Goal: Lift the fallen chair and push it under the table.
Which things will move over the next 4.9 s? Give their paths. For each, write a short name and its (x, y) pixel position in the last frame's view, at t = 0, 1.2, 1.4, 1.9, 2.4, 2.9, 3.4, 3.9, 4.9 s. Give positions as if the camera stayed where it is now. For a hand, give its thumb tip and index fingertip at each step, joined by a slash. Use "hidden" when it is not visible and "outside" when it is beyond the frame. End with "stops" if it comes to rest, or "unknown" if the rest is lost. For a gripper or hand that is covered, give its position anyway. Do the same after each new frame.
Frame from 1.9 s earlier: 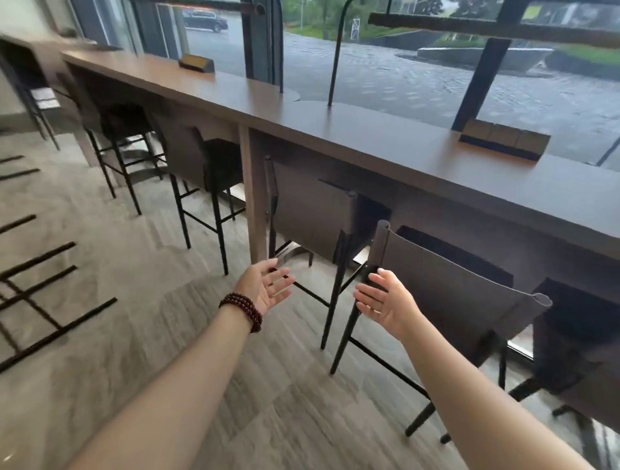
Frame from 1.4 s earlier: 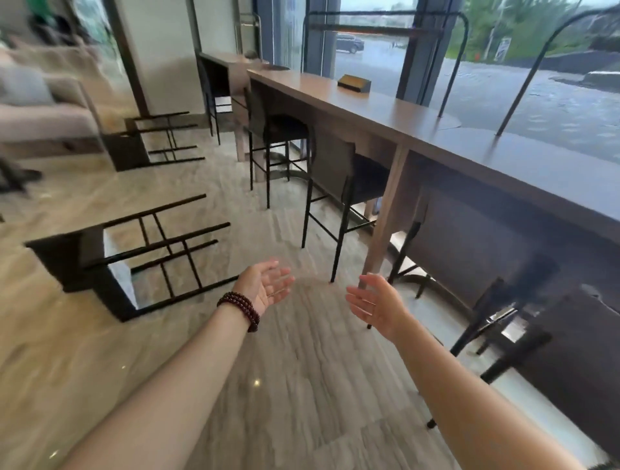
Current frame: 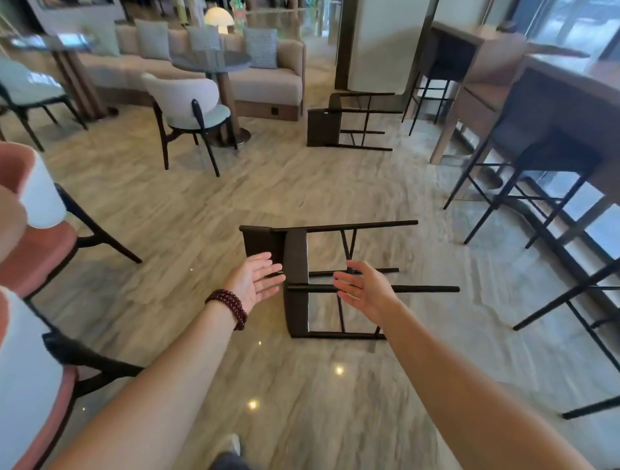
dark brown bar chair with black legs: (305, 276) (305, 276) (305, 276) (305, 276) (305, 276) (305, 276) (308, 277) (315, 286) (364, 237)
left hand: (271, 262)/(273, 254) (283, 161)/(290, 159) (285, 160)/(293, 161) (265, 163)/(274, 168) (261, 176)/(270, 180) (250, 194)/(255, 198) (249, 230)/(257, 229) (249, 235)/(256, 234) (323, 161)/(334, 166)
right hand: (352, 264)/(346, 263) (314, 179)/(314, 183) (313, 181)/(313, 183) (273, 185)/(278, 189) (261, 191)/(266, 195) (237, 202)/(241, 202) (235, 234)/(239, 237) (249, 245)/(251, 248) (305, 174)/(308, 173)

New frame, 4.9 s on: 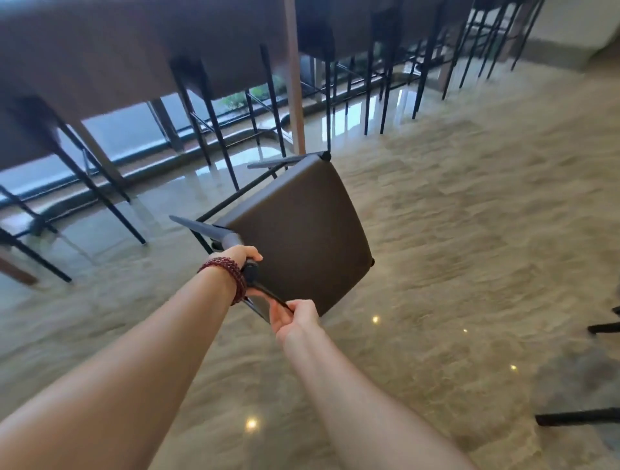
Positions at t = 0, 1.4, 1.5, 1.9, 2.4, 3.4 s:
dark brown bar chair with black legs: (295, 235) (215, 154) (216, 155) (193, 150) (146, 147) (103, 168)
left hand: (264, 257)/(241, 260) (92, 85)/(104, 91) (91, 85)/(102, 89) (70, 82)/(77, 87) (26, 87)/(37, 93) outside
right hand: (285, 308)/(282, 303) (127, 95)/(101, 101) (114, 92)/(105, 104) (92, 99)/(86, 92) (62, 97)/(65, 95) (39, 100)/(54, 108)

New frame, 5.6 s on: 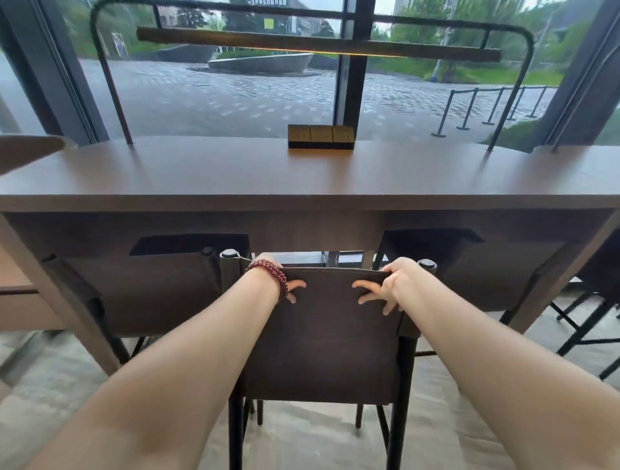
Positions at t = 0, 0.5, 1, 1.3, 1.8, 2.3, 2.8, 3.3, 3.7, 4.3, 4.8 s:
dark brown bar chair with black legs: (322, 334) (343, 279) (342, 276) (341, 281) (341, 304) (336, 314) (336, 314) (336, 314) (336, 314) hidden hidden
right hand: (380, 271)/(393, 306) (384, 230)/(385, 232) (377, 243)/(376, 239) (380, 256)/(382, 253) (385, 280)/(386, 282) (335, 285)/(331, 297) (270, 338)/(263, 342) outside unknown

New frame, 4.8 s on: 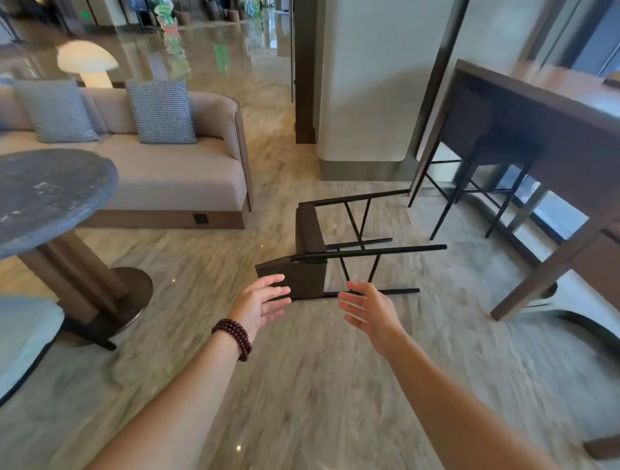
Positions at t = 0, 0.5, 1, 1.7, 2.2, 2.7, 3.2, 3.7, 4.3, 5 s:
dark brown bar chair with black legs: (315, 252) (315, 252) (315, 252) (315, 244) (324, 232) (344, 206) (373, 197) (382, 197) (424, 197) (459, 202)
left hand: (279, 291)/(285, 278) (245, 227)/(248, 220) (248, 243)/(251, 237) (260, 284)/(257, 276) (272, 261)/(272, 262) (297, 205)/(296, 211) (349, 184)/(359, 181) (361, 174)/(357, 176) (417, 154)/(414, 157) (433, 157)/(426, 155)
right hand: (356, 285)/(346, 286) (291, 227)/(289, 230) (272, 239)/(270, 236) (262, 269)/(259, 266) (273, 249)/(271, 246) (309, 194)/(311, 191) (369, 181)/(368, 176) (383, 156)/(388, 151) (447, 152)/(453, 148) (495, 156)/(508, 152)

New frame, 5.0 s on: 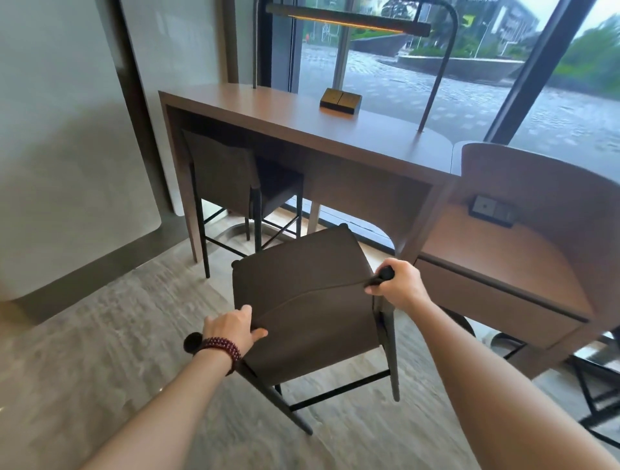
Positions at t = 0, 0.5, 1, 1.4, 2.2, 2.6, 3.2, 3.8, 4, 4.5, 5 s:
dark brown bar chair with black legs: (305, 310) (340, 298) (359, 297) (359, 296) (350, 275) (332, 241) (325, 220) (325, 222) (321, 217) (325, 220) (327, 210)
left hand: (267, 323)/(248, 317) (300, 285)/(287, 290) (322, 275)/(310, 278) (304, 264)/(268, 295) (325, 245)/(316, 245) (316, 193)/(307, 194) (300, 194)/(300, 191) (297, 184)/(294, 197) (296, 181)/(280, 190) (288, 193)/(289, 194) (298, 179)/(296, 179)
right hand: (366, 293)/(376, 279) (420, 280)/(427, 268) (437, 296)/(443, 290) (430, 282)/(424, 295) (409, 264)/(424, 262) (388, 215)/(400, 218) (367, 211)/(386, 214) (363, 205)/(379, 221) (356, 205)/(384, 192) (357, 236)/(359, 221) (358, 193)/(362, 194)

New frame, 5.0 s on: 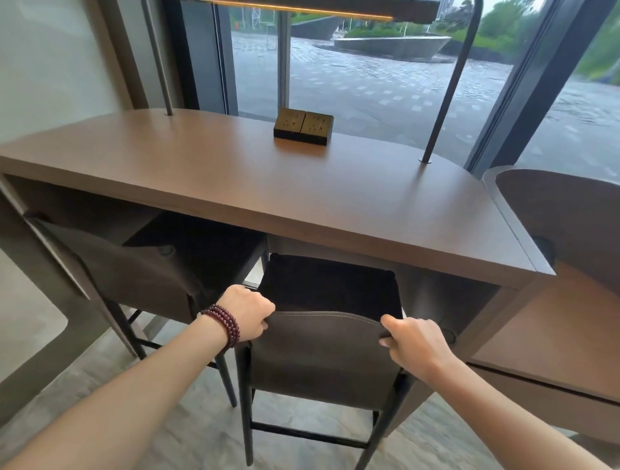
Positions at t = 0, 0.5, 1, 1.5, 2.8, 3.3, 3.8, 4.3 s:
dark brown bar chair with black legs: (325, 339) (315, 332) (310, 309) (314, 310) (301, 312) stops
dark brown bar chair with black legs: (155, 276) (155, 276) (155, 276) (155, 276) (138, 268) (122, 264) (108, 259) (131, 250)
left hand: (268, 313)/(263, 307) (269, 309)/(264, 306) (261, 282)/(260, 280) (249, 277)/(257, 270) (131, 256)/(139, 232) (120, 279)/(127, 269) (141, 253)/(153, 253) (251, 265)/(270, 248)
right hand: (384, 327)/(387, 323) (385, 344)/(392, 336) (361, 305)/(363, 302) (388, 324)/(390, 315) (169, 265)/(171, 236) (173, 263)/(170, 248) (179, 266)/(181, 249) (270, 280)/(276, 255)

